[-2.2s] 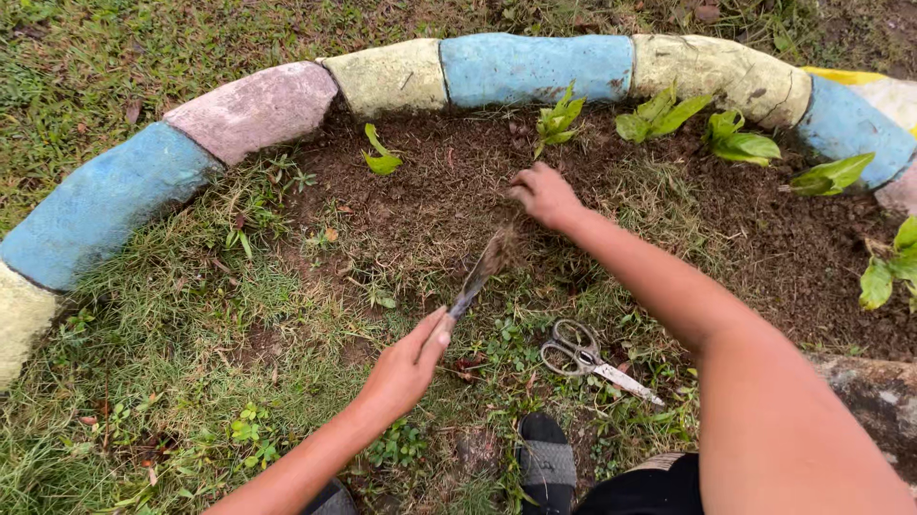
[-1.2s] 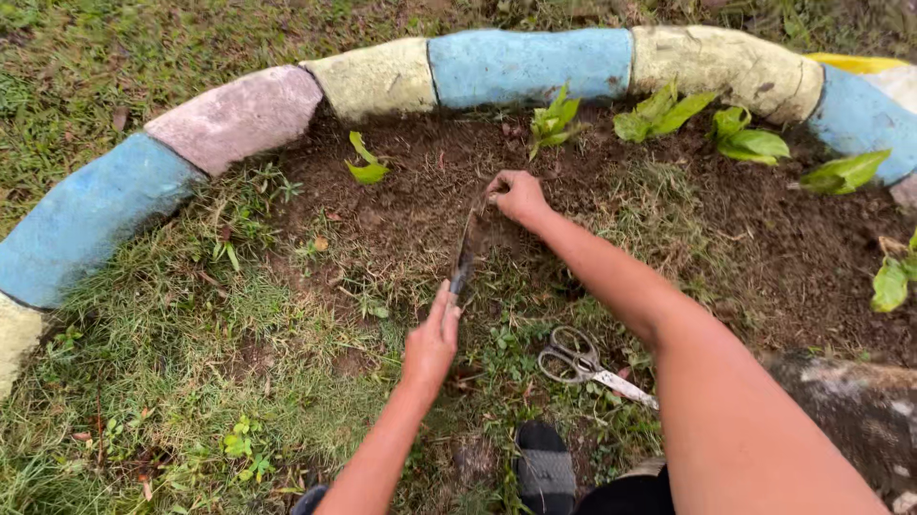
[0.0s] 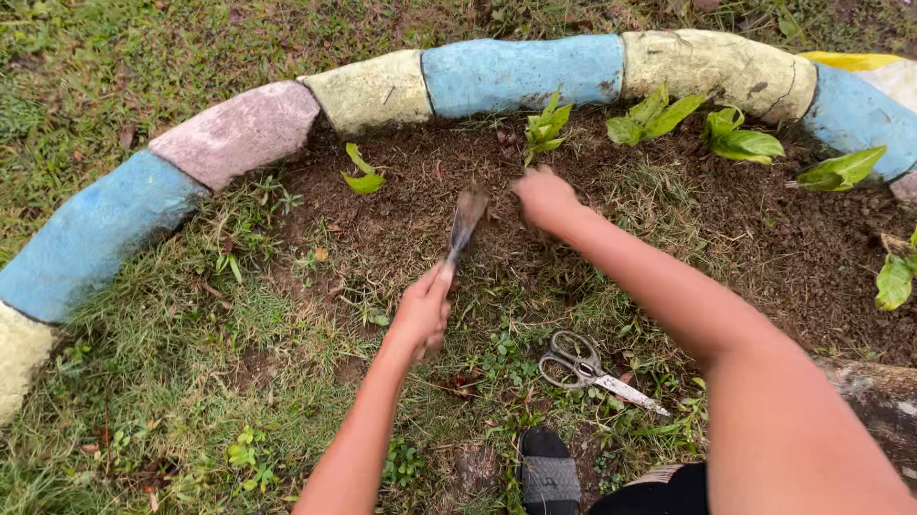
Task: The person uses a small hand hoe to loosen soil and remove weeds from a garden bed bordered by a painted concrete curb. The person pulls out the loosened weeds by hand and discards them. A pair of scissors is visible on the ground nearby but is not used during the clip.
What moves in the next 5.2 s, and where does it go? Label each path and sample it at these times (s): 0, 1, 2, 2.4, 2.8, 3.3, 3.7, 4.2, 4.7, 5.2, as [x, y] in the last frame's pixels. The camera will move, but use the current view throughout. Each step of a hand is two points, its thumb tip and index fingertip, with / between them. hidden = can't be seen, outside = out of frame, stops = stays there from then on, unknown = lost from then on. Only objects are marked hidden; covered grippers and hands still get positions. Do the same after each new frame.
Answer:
small leafy weed: hidden hidden hidden hidden hidden [277, 200] [277, 200] [277, 200] [299, 265] [300, 266]
left hand: [450, 275]/[456, 263] [429, 323]/[420, 287] [454, 321]/[453, 307] [444, 307]/[435, 270] [386, 332]/[390, 316] [370, 350]/[371, 333] [352, 345]/[356, 332] [312, 302]/[318, 289] [256, 388]/[263, 372] [293, 375]/[300, 359]
right hand: [540, 213]/[524, 198] [583, 225]/[581, 221] [496, 202]/[499, 197] [546, 213]/[559, 206] [475, 202]/[465, 179] [398, 206]/[380, 196] [334, 232]/[315, 219] [325, 222]/[305, 211] [315, 249]/[305, 244] [319, 256]/[307, 245]

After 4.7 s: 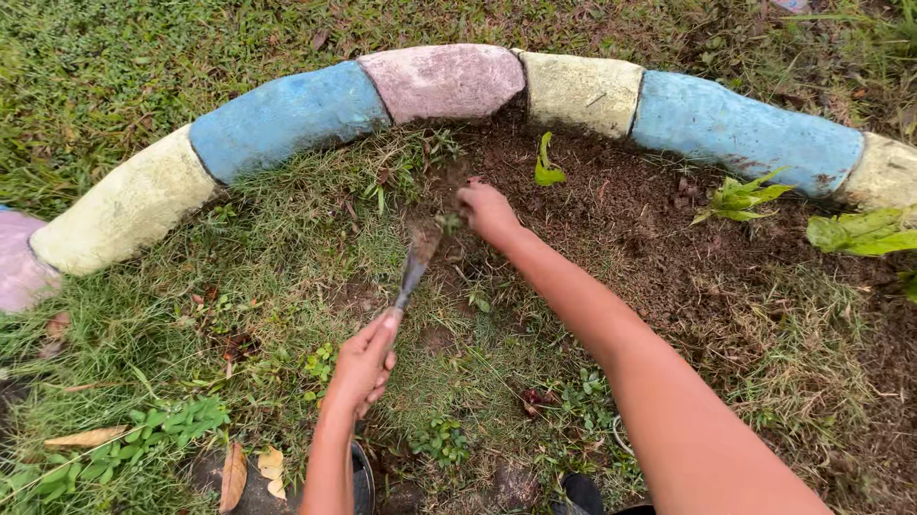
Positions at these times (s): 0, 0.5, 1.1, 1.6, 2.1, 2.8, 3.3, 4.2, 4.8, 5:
small leafy weed: [449, 222] [450, 223] [453, 196] hidden hidden hidden hidden hidden hidden hidden
left hand: [394, 322]/[395, 308] [423, 325]/[426, 311] [429, 297]/[415, 278] [437, 304]/[439, 293] [437, 307]/[434, 291] [431, 315]/[417, 290] [456, 276]/[447, 263] [415, 285]/[406, 262] [451, 240]/[448, 228] [452, 257]/[444, 246]
right hand: [467, 213]/[460, 205] [467, 221]/[461, 206] [465, 206]/[462, 198] [468, 209]/[474, 186] [427, 201]/[420, 163] [493, 178]/[491, 171] [456, 158]/[440, 124] [494, 174]/[504, 171] [457, 156]/[453, 148] [464, 158]/[456, 147]

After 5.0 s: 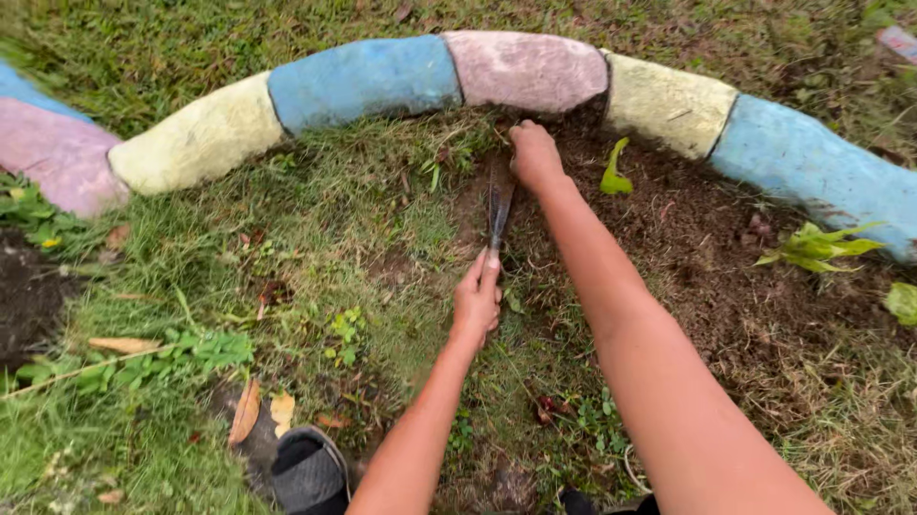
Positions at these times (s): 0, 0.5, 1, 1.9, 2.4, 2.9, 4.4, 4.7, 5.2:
left hand: [494, 254]/[487, 242] [426, 247]/[440, 210] [400, 237]/[407, 236] [408, 240]/[412, 238] [429, 234]/[434, 225] [418, 245]/[438, 214] [424, 234]/[431, 225] [432, 218]/[439, 199] [416, 211]/[429, 176]
right hand: [523, 157]/[517, 145] [537, 190]/[527, 183] [572, 223]/[572, 219] [544, 195]/[550, 191] [522, 175]/[519, 155] [534, 237]/[548, 243] [510, 161]/[526, 124] [513, 157]/[523, 134] [517, 186]/[513, 171]

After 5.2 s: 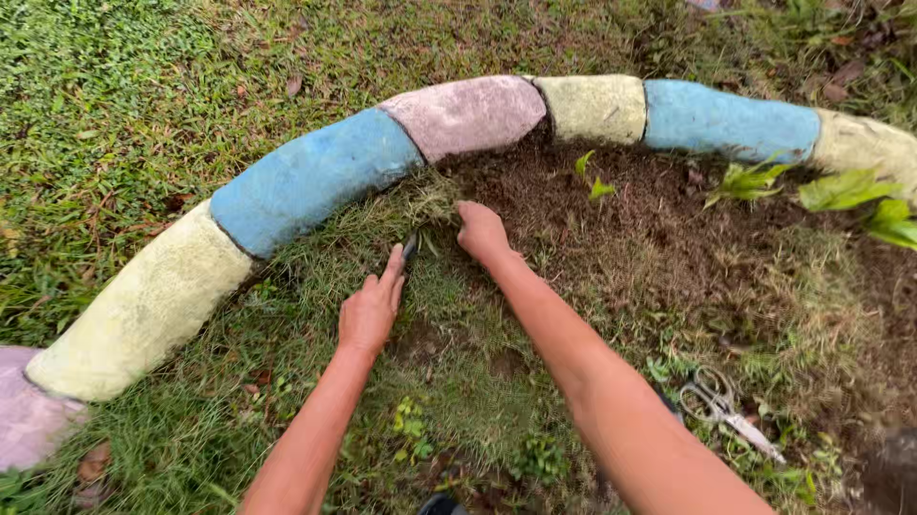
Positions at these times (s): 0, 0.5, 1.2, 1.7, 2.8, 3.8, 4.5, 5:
left hand: [398, 286]/[397, 247] [427, 329]/[418, 303] [437, 278]/[430, 242] [424, 350]/[412, 325] [397, 324]/[415, 279] [424, 291]/[415, 253] [410, 337]/[422, 338] [423, 333]/[419, 327]
right hand: [469, 221]/[459, 208] [513, 223]/[513, 197] [496, 198]/[489, 185] [528, 269]/[520, 259] [483, 267]/[477, 258] [482, 191]/[475, 184] [492, 260]/[486, 250] [422, 210]/[420, 187]

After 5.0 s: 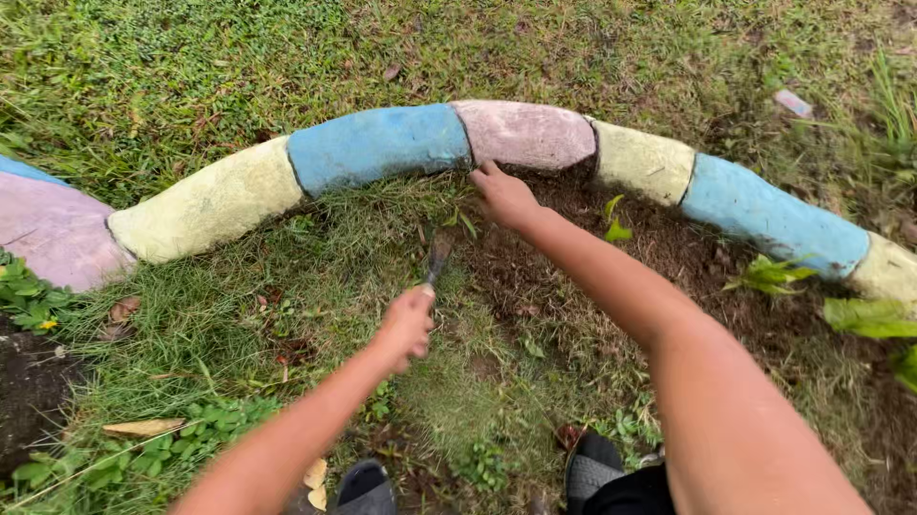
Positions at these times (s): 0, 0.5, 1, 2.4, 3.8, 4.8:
left hand: [426, 296]/[427, 294] [472, 301]/[456, 288] [460, 297]/[443, 274] [454, 301]/[442, 267] [412, 288]/[403, 256] [475, 309]/[468, 298]
right hand: [472, 202]/[478, 183] [477, 216]/[471, 206] [478, 211]/[469, 201] [486, 208]/[480, 203] [470, 207]/[452, 192] [462, 199]/[453, 191]

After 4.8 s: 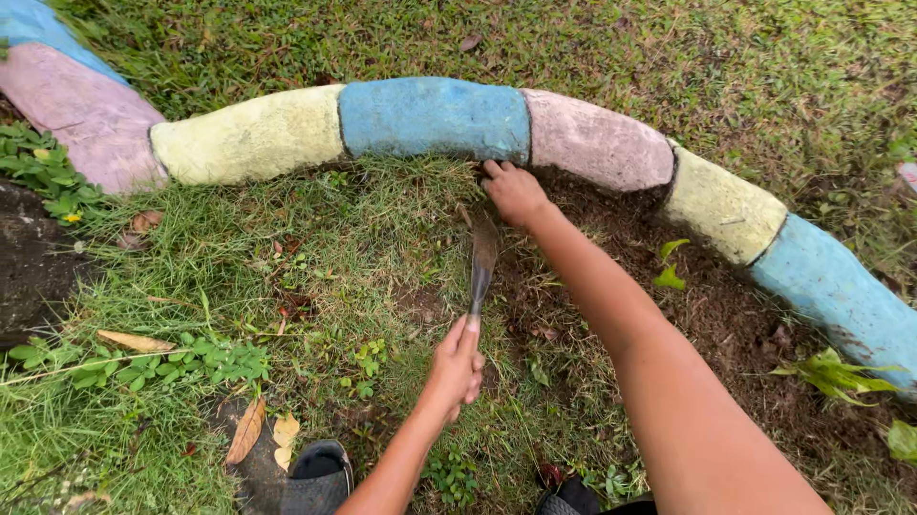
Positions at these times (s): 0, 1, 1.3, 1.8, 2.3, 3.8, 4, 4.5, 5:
left hand: [477, 327]/[475, 310] [410, 319]/[410, 303] [449, 322]/[435, 308] [461, 287]/[454, 281] [414, 276]/[397, 281] [456, 286]/[459, 275] [469, 297]/[466, 285] [434, 302]/[420, 282] [415, 344]/[409, 309]
right hand: [499, 198]/[491, 188] [463, 196]/[472, 170] [464, 177]/[463, 161] [447, 196]/[467, 175] [459, 186]/[469, 194] [432, 196]/[456, 164] [452, 184]/[460, 180] [443, 188]/[456, 195] [490, 249]/[515, 261]

